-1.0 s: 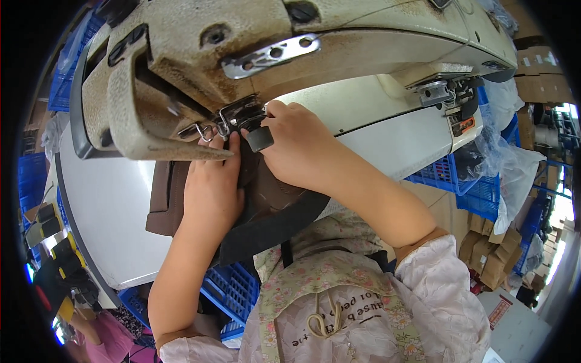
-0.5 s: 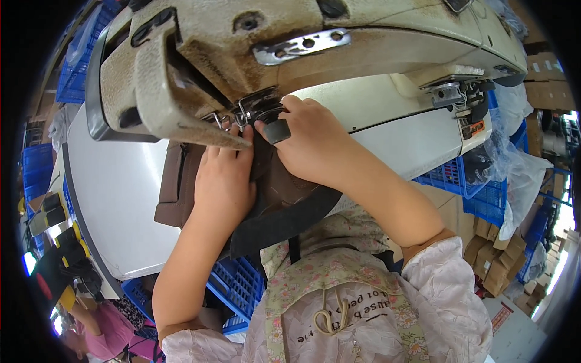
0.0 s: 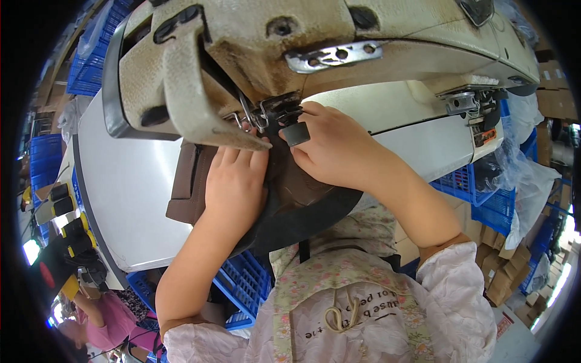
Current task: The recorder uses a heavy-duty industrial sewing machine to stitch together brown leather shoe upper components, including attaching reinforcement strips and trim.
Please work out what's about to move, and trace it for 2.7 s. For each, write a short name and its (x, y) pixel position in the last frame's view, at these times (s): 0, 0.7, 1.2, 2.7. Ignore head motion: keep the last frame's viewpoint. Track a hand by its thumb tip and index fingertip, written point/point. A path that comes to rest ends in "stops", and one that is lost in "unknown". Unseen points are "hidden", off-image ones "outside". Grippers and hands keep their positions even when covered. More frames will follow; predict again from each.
brown leather piece with black trim: (277, 186) (279, 178) (272, 176) (215, 157)
left hand: (249, 176)/(262, 138) (258, 158)/(263, 134) (259, 143)/(255, 144) (282, 176)/(281, 143)
right hand: (298, 150)/(298, 146) (301, 138)/(299, 123) (292, 132)/(282, 122) (288, 144)/(282, 128)

